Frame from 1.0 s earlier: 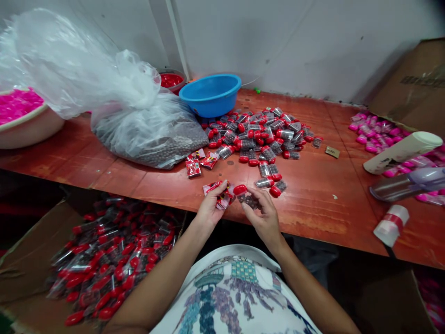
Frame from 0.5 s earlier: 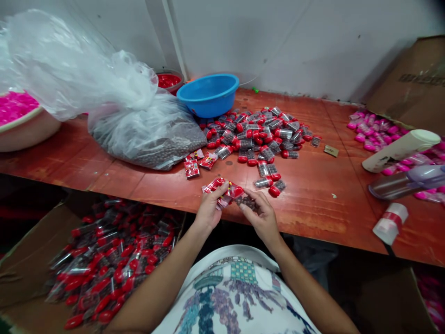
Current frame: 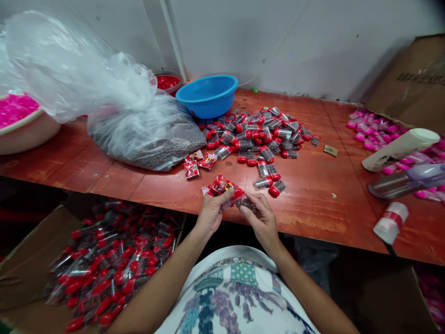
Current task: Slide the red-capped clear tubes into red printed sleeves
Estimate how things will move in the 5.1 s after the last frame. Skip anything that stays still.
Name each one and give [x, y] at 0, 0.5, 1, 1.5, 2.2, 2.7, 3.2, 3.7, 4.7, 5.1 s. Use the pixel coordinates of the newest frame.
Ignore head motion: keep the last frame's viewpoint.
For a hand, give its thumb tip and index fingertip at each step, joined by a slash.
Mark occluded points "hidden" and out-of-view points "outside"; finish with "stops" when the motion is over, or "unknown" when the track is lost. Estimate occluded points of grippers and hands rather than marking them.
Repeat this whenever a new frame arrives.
left hand: [235, 190]/[230, 186] [234, 191]/[228, 184] [236, 192]/[231, 188] [233, 188]/[229, 186] [241, 198]/[237, 192] [234, 187]/[230, 186] [243, 196]/[237, 188] [246, 199]/[239, 189] [244, 196]/[235, 189] [243, 197]/[236, 190]

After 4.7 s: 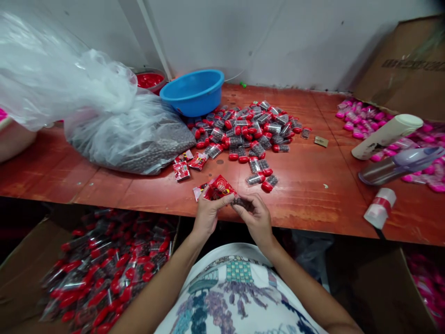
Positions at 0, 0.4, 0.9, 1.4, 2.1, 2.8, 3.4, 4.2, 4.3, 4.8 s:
left hand: [233, 196]/[225, 189] [233, 197]/[226, 189] [232, 199]/[220, 179] [229, 198]/[222, 185] [229, 198]/[222, 189] [228, 197]/[222, 189] [228, 197]/[220, 186] [225, 196]/[222, 186] [228, 200]/[221, 183] [228, 201]/[224, 195]
right hand: [238, 206]/[239, 197] [237, 206]/[238, 198] [239, 208]/[236, 200] [244, 212]/[237, 204] [240, 207]/[243, 191] [236, 210]/[239, 198] [232, 209]/[235, 198] [240, 201]/[235, 196] [240, 200]/[231, 202] [235, 211]/[230, 199]

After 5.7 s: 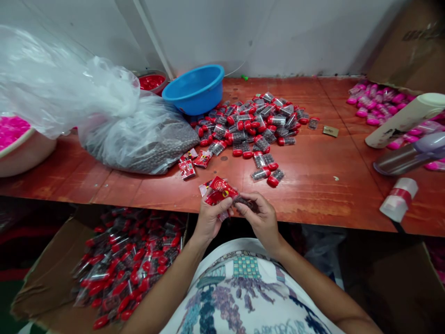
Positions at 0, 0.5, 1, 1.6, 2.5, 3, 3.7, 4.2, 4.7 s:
red-capped clear tube: [236, 198] [237, 198] [240, 196] [240, 198] [242, 192] [242, 187] [241, 189] [243, 191] [239, 188]
red printed sleeve: [223, 187] [225, 188] [231, 184] [228, 188] [232, 183] [237, 177] [234, 181] stops
left hand: [232, 198]/[226, 184] [236, 201]/[229, 181] [230, 194]/[224, 183] [234, 199]/[230, 189] [238, 195]/[228, 182] [232, 191]/[222, 174] [237, 193]/[222, 175] [238, 196]/[229, 177] [239, 196]/[226, 179]
right hand: [240, 206]/[240, 196] [240, 206]/[242, 196] [245, 201]/[243, 190] [240, 205]/[242, 198] [243, 201]/[243, 189] [245, 196]/[247, 185] [242, 201]/[247, 192] [244, 199]/[242, 190] [242, 198]/[243, 183]

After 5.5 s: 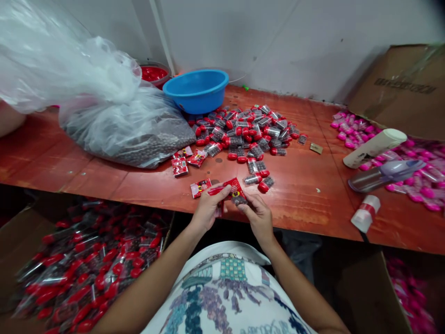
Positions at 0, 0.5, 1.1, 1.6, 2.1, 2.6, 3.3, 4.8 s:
red-capped clear tube: [238, 195] [245, 198] [262, 193] [293, 195] stops
red-capped clear tube: [266, 185] [266, 185] [266, 185] [266, 185] [268, 182] [261, 190] [234, 186] [241, 189]
stack of red printed sleeves: [218, 191] [229, 194] [234, 204] [242, 198] [247, 187] [234, 184] [208, 180] [215, 173]
red printed sleeve: [235, 190] [242, 194] [262, 191] [293, 194] stops
left hand: [231, 187]/[231, 185] [246, 197]/[242, 193] [246, 196]/[245, 194] [251, 197]/[252, 191] [253, 183]/[249, 180] [237, 177]/[235, 175] [214, 175]/[211, 173] [224, 169]/[218, 167]
right hand: [241, 206]/[241, 192] [249, 208]/[249, 195] [267, 202]/[269, 193] [257, 205]/[259, 195] [273, 187]/[265, 178] [262, 194]/[259, 184] [229, 192]/[234, 182] [238, 194]/[239, 183]

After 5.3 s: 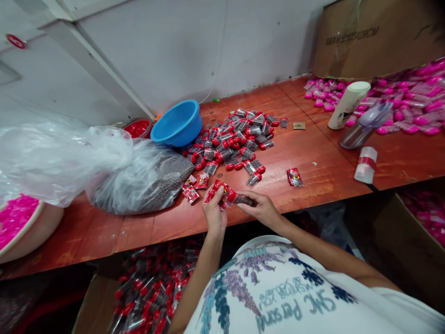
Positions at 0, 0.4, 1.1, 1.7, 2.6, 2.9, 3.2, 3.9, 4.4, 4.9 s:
stack of red printed sleeves: [218, 193] [218, 193] [217, 194] [215, 196] [213, 196] [213, 197] [213, 196] [215, 197] [216, 202] [216, 202]
left hand: [223, 187]/[217, 185] [223, 189]/[217, 186] [227, 193]/[220, 188] [227, 195]/[221, 191] [224, 194]/[218, 189] [225, 195]/[217, 188] [227, 195]/[219, 190] [226, 195]/[222, 191] [226, 198]/[221, 193] [229, 201]/[223, 193]

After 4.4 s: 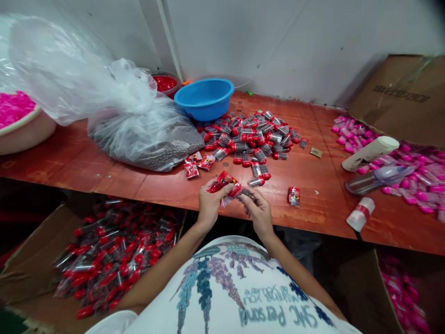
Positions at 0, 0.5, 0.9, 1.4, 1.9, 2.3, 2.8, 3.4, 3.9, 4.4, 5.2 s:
left hand: [233, 186]/[228, 180] [234, 190]/[230, 181] [234, 190]/[232, 182] [227, 183]/[227, 181] [231, 185]/[228, 187] [230, 183]/[229, 186] [231, 185]/[229, 186] [231, 185]/[229, 186] [228, 183]/[227, 183] [230, 183]/[228, 185] [230, 200]/[230, 191]

